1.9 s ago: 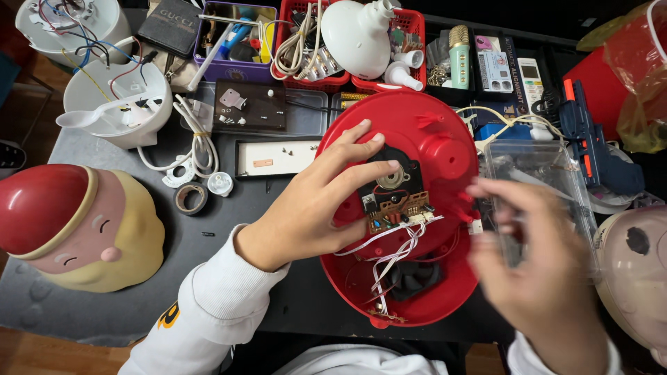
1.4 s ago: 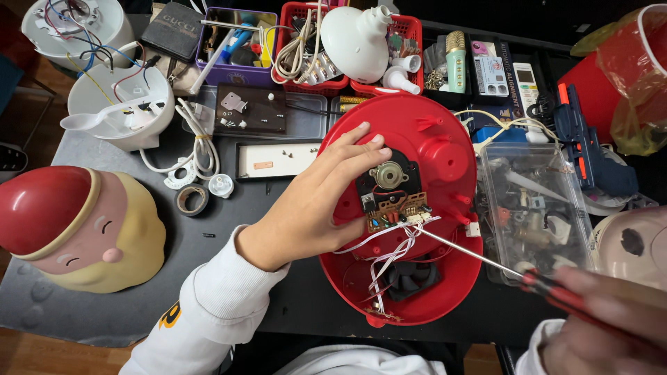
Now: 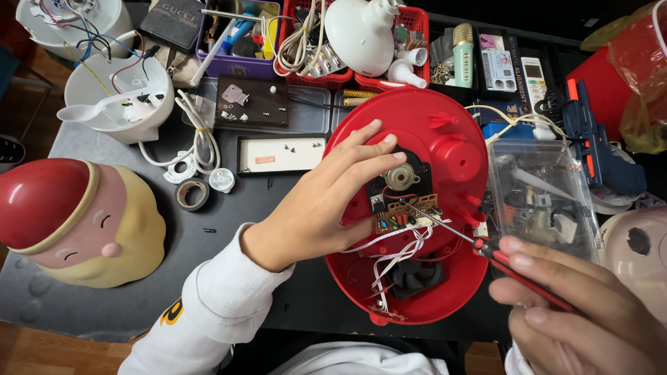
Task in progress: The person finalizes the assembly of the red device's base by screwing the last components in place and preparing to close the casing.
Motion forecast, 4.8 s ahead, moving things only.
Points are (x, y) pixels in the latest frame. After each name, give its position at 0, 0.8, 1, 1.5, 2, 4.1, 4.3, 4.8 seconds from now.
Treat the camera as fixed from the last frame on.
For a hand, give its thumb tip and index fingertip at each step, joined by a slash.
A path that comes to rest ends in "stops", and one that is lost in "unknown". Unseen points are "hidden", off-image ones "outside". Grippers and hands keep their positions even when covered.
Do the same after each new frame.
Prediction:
left hand: (368, 208)/(398, 160) (375, 210)/(403, 164) (380, 208)/(402, 164) (371, 206)/(404, 169) (372, 207)/(406, 168) (379, 230)/(407, 171) (380, 230)/(407, 171) (392, 233)/(405, 170)
right hand: (506, 314)/(516, 283) (525, 323)/(525, 276) (537, 328)/(523, 264) (547, 336)/(532, 274) (518, 325)/(527, 236) (510, 298)/(539, 268) (504, 310)/(513, 305) (507, 298)/(518, 297)

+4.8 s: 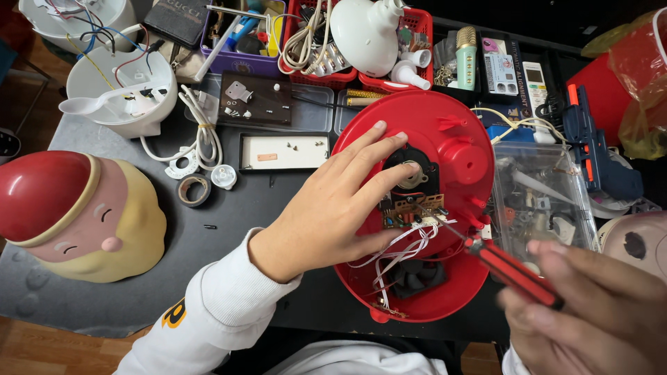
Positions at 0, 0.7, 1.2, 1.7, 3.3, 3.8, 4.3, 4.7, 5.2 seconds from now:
red and black screwdriver: (480, 248) (484, 249) (483, 246) (488, 247) (569, 256) (574, 252) (566, 250) (554, 244) (554, 248)
left hand: (396, 232)/(412, 170) (399, 229)/(413, 170) (399, 229)/(413, 170) (376, 228)/(408, 187) (429, 209)/(426, 198) (471, 233)/(450, 214) (256, 157)/(257, 159) (238, 158)/(235, 166) (229, 147)/(239, 156)
right hand: (510, 299)/(523, 298) (511, 296)/(520, 288) (515, 290)/(538, 270) (510, 292)/(568, 257) (640, 291)/outside (650, 298)/outside (642, 282)/(661, 256) (619, 279)/(651, 251) (619, 286)/(651, 259)

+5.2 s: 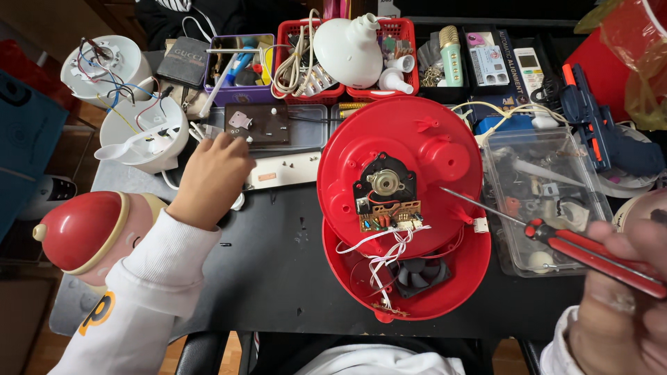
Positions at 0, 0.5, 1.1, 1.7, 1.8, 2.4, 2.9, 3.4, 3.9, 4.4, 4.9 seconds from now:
red and black screwdriver: (540, 231) (612, 256) (534, 246) (480, 239) (483, 237) (484, 243) (488, 251) (503, 249) (490, 250) (489, 249) (483, 252)
round red plastic cover plate: (400, 176) (400, 176) (400, 176) (400, 176) (400, 176) (391, 173) (384, 162) (393, 157) (321, 77) (394, 97) (411, 133)
black module with brown circuit board: (387, 195) (387, 195) (390, 193) (419, 230) (429, 234) (431, 230) (432, 237) (451, 241) (441, 243) (440, 244) (436, 260)
left hand: (233, 170)/(243, 176) (348, 250)/(373, 157) (376, 228)/(377, 158) (403, 275)/(408, 199) (418, 298)/(415, 206) (347, 188)/(375, 172) (360, 211)/(354, 158) (360, 227)/(336, 163) (221, 170)/(249, 126) (307, 222)/(308, 156) (367, 230)/(363, 230)
right hand: (606, 263)/(638, 232) (641, 252)/(602, 259) (405, 256)/(418, 169) (438, 254)/(430, 212) (446, 252)/(438, 223) (449, 254)/(450, 221) (452, 261)/(451, 226) (465, 265)/(464, 230) (458, 268)/(451, 241) (455, 267)/(447, 229) (449, 264)/(464, 249)

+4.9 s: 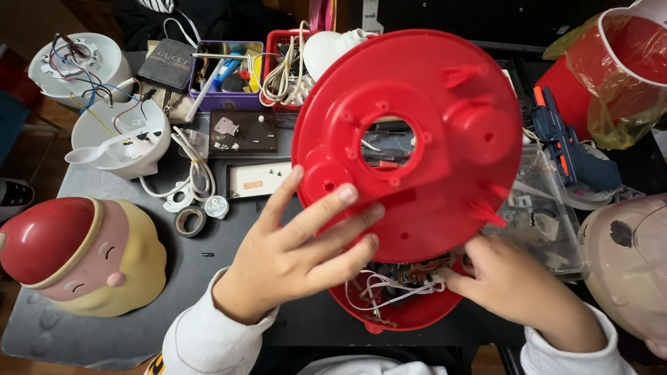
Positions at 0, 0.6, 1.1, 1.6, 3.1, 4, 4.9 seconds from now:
round red plastic cover plate: (406, 148) (434, 168) (430, 165) (429, 160) (378, 141) (430, 175) (486, 147)
black module with brown circuit board: (425, 271) hidden hidden hidden (409, 251) hidden (388, 234)
left hand: (366, 244)/(363, 243) (375, 256)/(377, 254) (379, 267)/(385, 255) (377, 266)/(385, 254) (343, 213)/(351, 215) (364, 272)/(390, 257) (301, 193)/(303, 183)
right hand: (436, 275)/(450, 260) (422, 251)/(410, 214) (422, 253)/(418, 219) (430, 251)/(428, 242) (420, 259)/(434, 239) (538, 227)/(517, 166) (565, 189)/(561, 172)

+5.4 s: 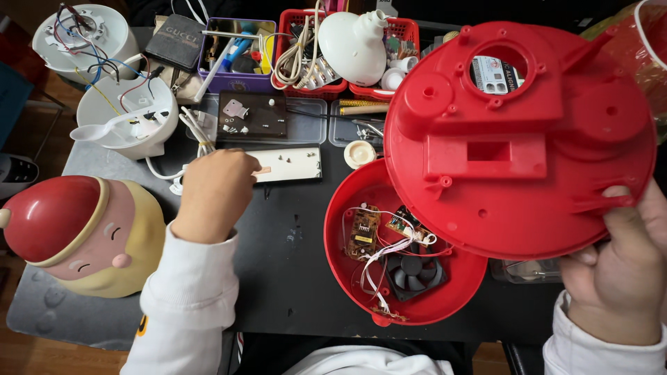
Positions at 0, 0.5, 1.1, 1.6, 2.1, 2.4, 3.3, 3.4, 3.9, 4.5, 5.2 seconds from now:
red and black screwdriver: hidden hidden hidden hidden hidden hidden (538, 251) (536, 251) (444, 239) (414, 219) (428, 210)
round red plastic cover plate: (518, 142) (506, 147) (462, 170) (458, 171) (457, 173) (462, 172) (278, 90) (278, 88) (249, 72) (238, 74) (246, 74)
small flat orange piece: (263, 170) (280, 172) (301, 174) (346, 183) hidden hidden hidden hidden hidden hidden hidden
left hand: (242, 180)/(259, 174) (253, 170)/(252, 176) (320, 169)/(315, 171) (340, 184)/(342, 166) (307, 161)/(325, 157) (316, 168)/(342, 163) (141, 124)/(161, 76) (140, 121)/(158, 76) (126, 130)/(158, 100) (124, 132)/(169, 99) (133, 135)/(184, 110)
right hand: (609, 188)/(603, 148) (592, 190)/(593, 145) (545, 198)/(540, 161) (533, 204)/(528, 162) (543, 206)/(535, 161) (550, 201)/(545, 153) (535, 219)/(517, 165) (524, 218)/(509, 173) (406, 234)/(399, 216) (345, 246)/(358, 245) (393, 221)/(398, 224)

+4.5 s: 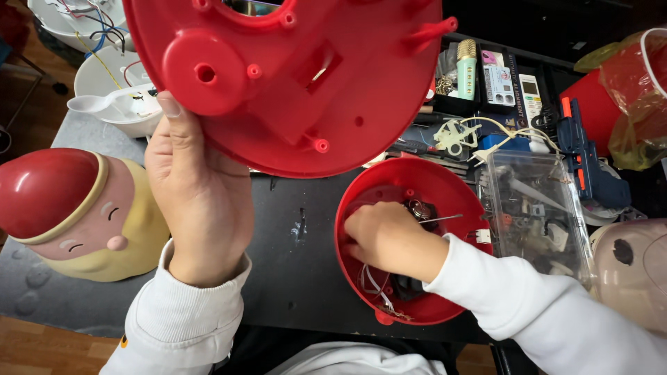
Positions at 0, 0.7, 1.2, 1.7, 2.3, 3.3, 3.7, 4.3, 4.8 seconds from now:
red and black screwdriver: (422, 221) (453, 213) (523, 274) hidden hidden (521, 295) (520, 292) (551, 256) (461, 246)
round red plastic cover plate: (287, 57) (298, 58) (384, 92) (428, 113) (463, 140) (473, 159) (469, 149) (411, 116) (438, 121)
small green sensor board with wire: hidden (399, 220) (526, 261) (473, 264) (469, 267) (458, 265) (453, 254) (420, 176) (397, 199)
left hand: (165, 107)/(210, 77) (176, 110)/(225, 90) (283, 142)/(302, 171) (357, 183)/(362, 198) (388, 215)/(385, 211) (403, 231)/(397, 231) (397, 218)/(396, 223) (361, 177)/(362, 181) (360, 170)/(365, 173)
right hand: (352, 243)/(364, 243) (417, 222)/(419, 225) (537, 245)/(526, 255) (476, 276)/(457, 257) (494, 280)/(448, 271) (464, 269)/(474, 254) (456, 264)/(477, 246) (494, 220)/(512, 206) (418, 232)/(432, 215)

